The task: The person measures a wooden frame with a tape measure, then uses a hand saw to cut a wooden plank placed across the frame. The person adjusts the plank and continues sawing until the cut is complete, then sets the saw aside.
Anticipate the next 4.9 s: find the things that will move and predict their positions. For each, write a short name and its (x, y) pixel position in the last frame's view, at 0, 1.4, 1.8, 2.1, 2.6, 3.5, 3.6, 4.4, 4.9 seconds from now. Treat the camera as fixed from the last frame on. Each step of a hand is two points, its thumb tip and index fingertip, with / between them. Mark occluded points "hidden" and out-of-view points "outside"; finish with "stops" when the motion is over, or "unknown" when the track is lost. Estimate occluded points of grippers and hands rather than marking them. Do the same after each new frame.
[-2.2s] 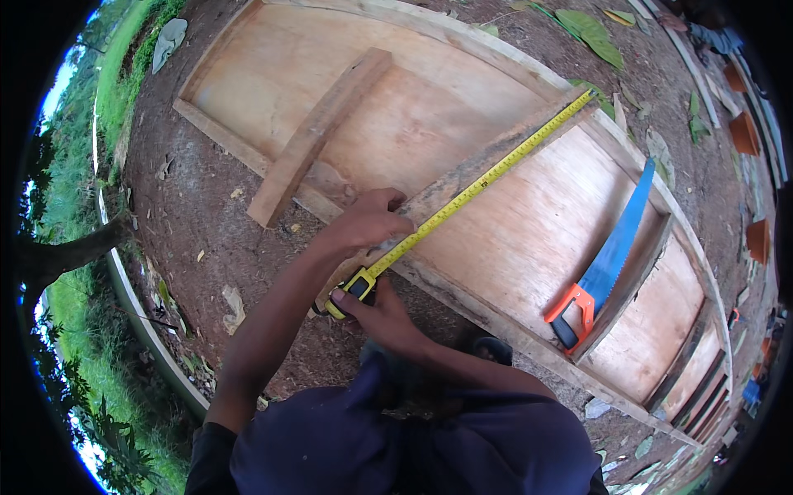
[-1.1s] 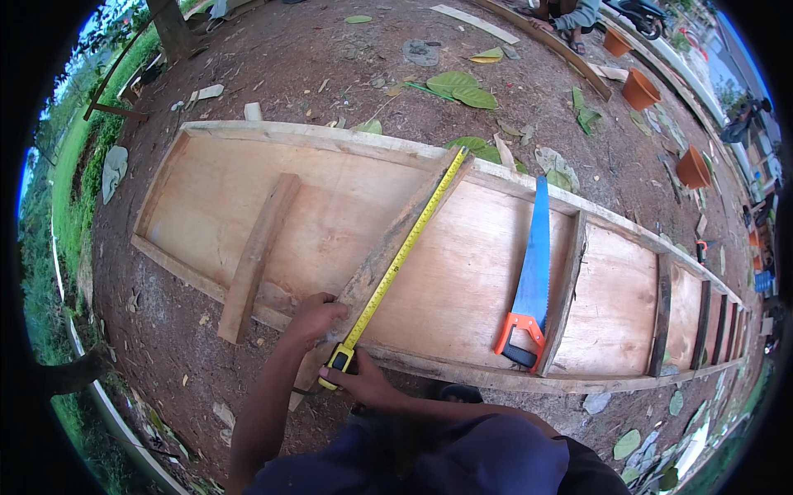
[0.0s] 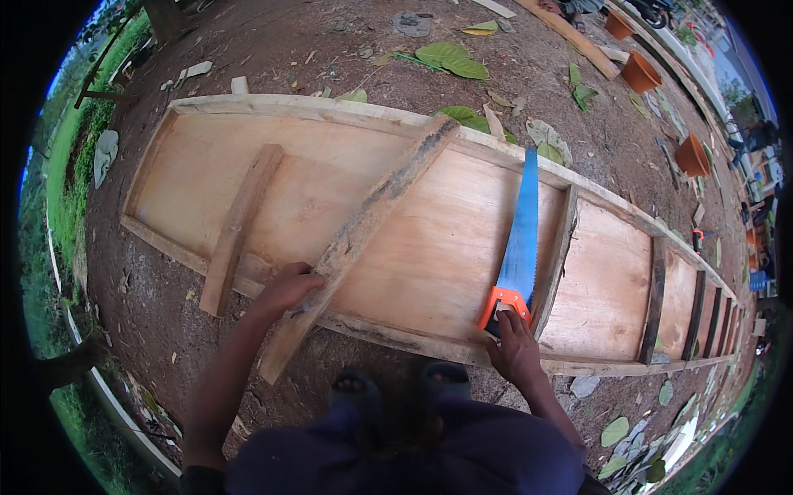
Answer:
hand saw with orange handle: (518, 254) (377, 323) (361, 315) (348, 308) (354, 316) (343, 313) (330, 296) (344, 312) (352, 327)
long weathered plank with bent nails: (356, 235) (355, 243) (350, 245) (350, 244) (348, 248) (345, 248) (346, 248) (347, 249) (350, 253)
right hand: (490, 337)/(502, 312) (429, 369)/(419, 341) (419, 362)/(407, 334) (404, 357)/(394, 326) (400, 359)/(391, 328) (392, 354)/(383, 324) (382, 341)/(374, 312) (399, 349)/(388, 323) (397, 359)/(386, 328)

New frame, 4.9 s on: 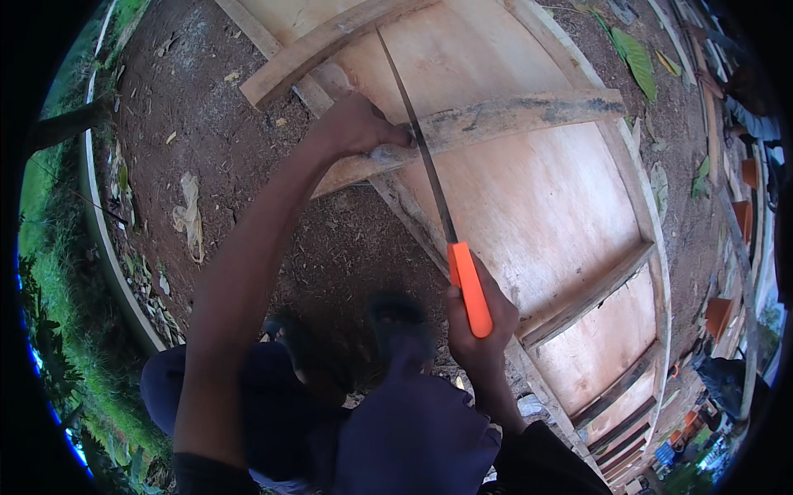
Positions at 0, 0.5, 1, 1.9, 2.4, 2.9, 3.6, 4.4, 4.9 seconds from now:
hand saw with orange handle: (441, 204) (441, 190) (489, 202) (595, 250) (607, 261) (606, 277) (606, 277) (565, 232) (595, 274)
long weathered plank with bent nails: (462, 125) (461, 120) (456, 124) (434, 141) (457, 135) (453, 122) (603, 126) (482, 117) (475, 114)
left hand: (407, 138)/(391, 127) (409, 138)/(382, 135) (310, 98)/(305, 88) (262, 178)/(266, 178) (248, 166)/(261, 170) unknown
right hand: (449, 271)/(462, 230) (454, 282)/(473, 244) (489, 316)/(503, 281) (578, 319)/(575, 307) (526, 310)/(567, 296) (527, 166)/(586, 128) (516, 183)/(523, 161) (477, 314)/(513, 285) (561, 339)/(577, 328)

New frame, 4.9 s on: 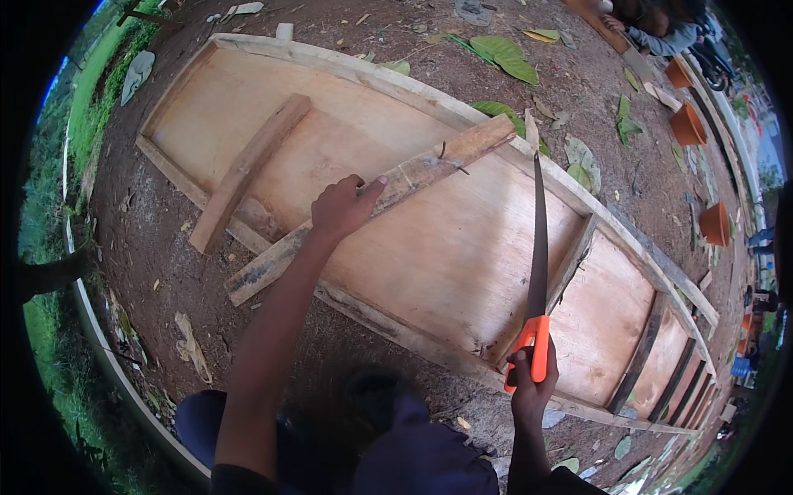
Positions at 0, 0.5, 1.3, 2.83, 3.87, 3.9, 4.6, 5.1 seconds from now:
hand saw with orange handle: (538, 278) (451, 261) (530, 264) (521, 261) (546, 252) (524, 248) (413, 291) (410, 284)
long weathered plank with bent nails: (372, 198) (354, 215) (311, 224) (330, 228) (343, 224) (342, 224) (348, 227) (348, 226)
short brown wooden plank: (247, 170) (247, 170) (247, 170) (427, 151) (445, 158) stops
left hand: (384, 183)/(358, 190) (366, 203)/(338, 208) (322, 207)/(294, 231) (323, 226)/(293, 245) (355, 215)/(328, 218) (353, 214)/(327, 218) (359, 200)/(337, 216) (356, 204)/(333, 220)
right hand: (521, 354)/(536, 336) (474, 363)/(488, 325) (477, 349)/(506, 321) (465, 228)/(481, 211) (515, 376)/(537, 341) (508, 373)/(524, 340) (439, 365)/(451, 332) (444, 367)/(452, 332)

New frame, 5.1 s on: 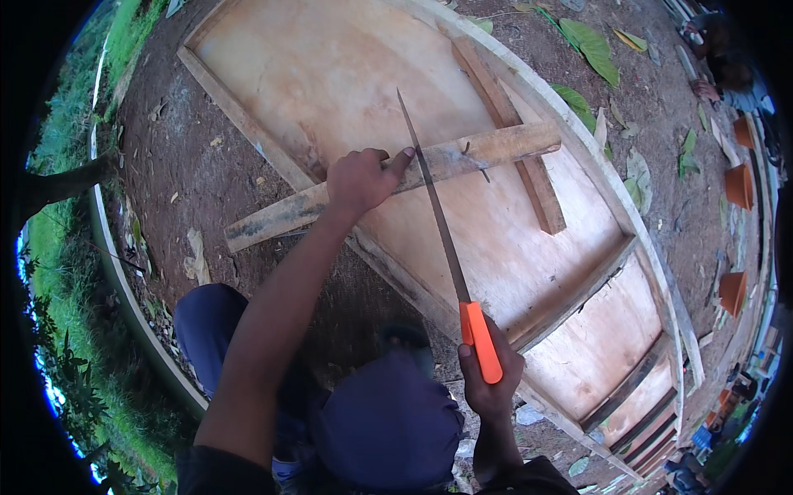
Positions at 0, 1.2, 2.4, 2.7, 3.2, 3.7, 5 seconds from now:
hand saw with orange handle: (451, 257) (434, 223) (449, 290) (417, 134) (424, 142) (424, 166) (445, 247)
left hand: (410, 155)/(380, 164) (390, 144)/(373, 170) (378, 158)/(369, 176) (391, 152)/(381, 168) (390, 157)/(381, 166) (389, 161)/(378, 172) (381, 156)/(371, 165)
right hand: (461, 350)/(478, 316) (435, 286)/(454, 252) (460, 390)/(479, 354) (418, 198)/(435, 169) (425, 201)/(439, 178) (422, 231)/(440, 202) (448, 318)/(465, 286)

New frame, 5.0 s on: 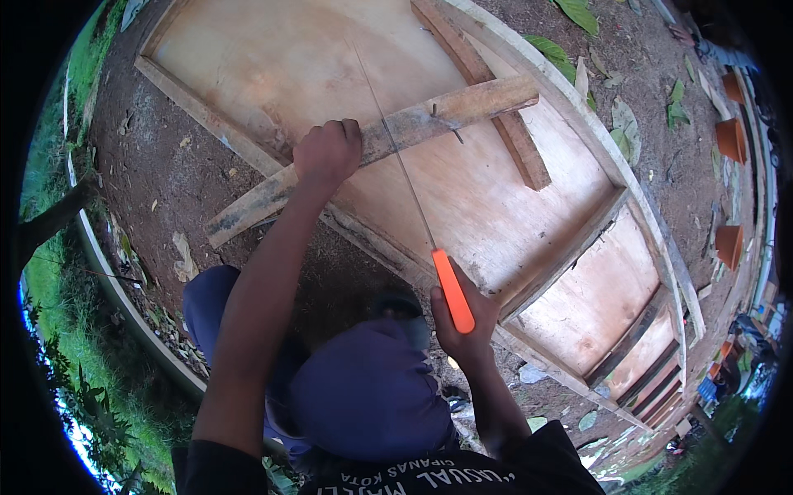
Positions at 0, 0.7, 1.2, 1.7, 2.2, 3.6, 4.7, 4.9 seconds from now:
hand saw with orange handle: (423, 217) (436, 259) (436, 262) (440, 264) (435, 254) (390, 120) (494, 136) (464, 186)
left hand: (351, 126)/(342, 136) (354, 133)/(346, 140) (350, 133)/(341, 137) (352, 129)/(342, 138) (352, 132)/(344, 141) (367, 135)/(353, 145) (363, 120)/(356, 131) (362, 125)/(354, 131)
right hand: (434, 290)/(449, 255) (447, 348)/(464, 315) (450, 352)/(464, 318) (457, 362)/(469, 332) (454, 347)/(466, 317) (399, 188)/(412, 156) (474, 256)/(490, 217) (473, 289)/(491, 254)

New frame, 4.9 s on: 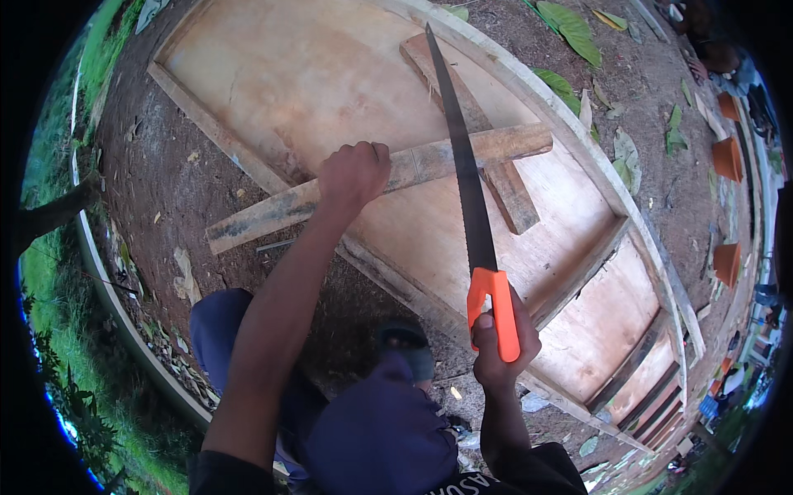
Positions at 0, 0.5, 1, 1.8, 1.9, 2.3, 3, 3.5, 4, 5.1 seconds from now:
hand saw with orange handle: (475, 217) (452, 260) (450, 277) (444, 257) (451, 299) (431, 214) (437, 196) (419, 149) (448, 272) (434, 226)
long weathered plank with bent nails: (382, 173) (384, 171) (385, 168) (385, 168) (387, 169) (387, 169) (393, 210) (386, 166) stops
left hand: (372, 153)/(364, 159) (378, 142)/(364, 159) (376, 143)/(362, 158) (368, 150)/(355, 158) (370, 149)/(355, 162) (363, 153)/(356, 154) (393, 180)/(378, 190) (372, 146)/(358, 160) stops
right hand: (483, 317)/(500, 283) (464, 351)/(479, 318) (456, 370)/(475, 336) (455, 335)/(471, 304) (463, 391)/(482, 359) (435, 278)/(455, 246) (421, 262)/(445, 233) (423, 214)/(441, 184) (454, 362)/(476, 330) (440, 295)/(459, 263)

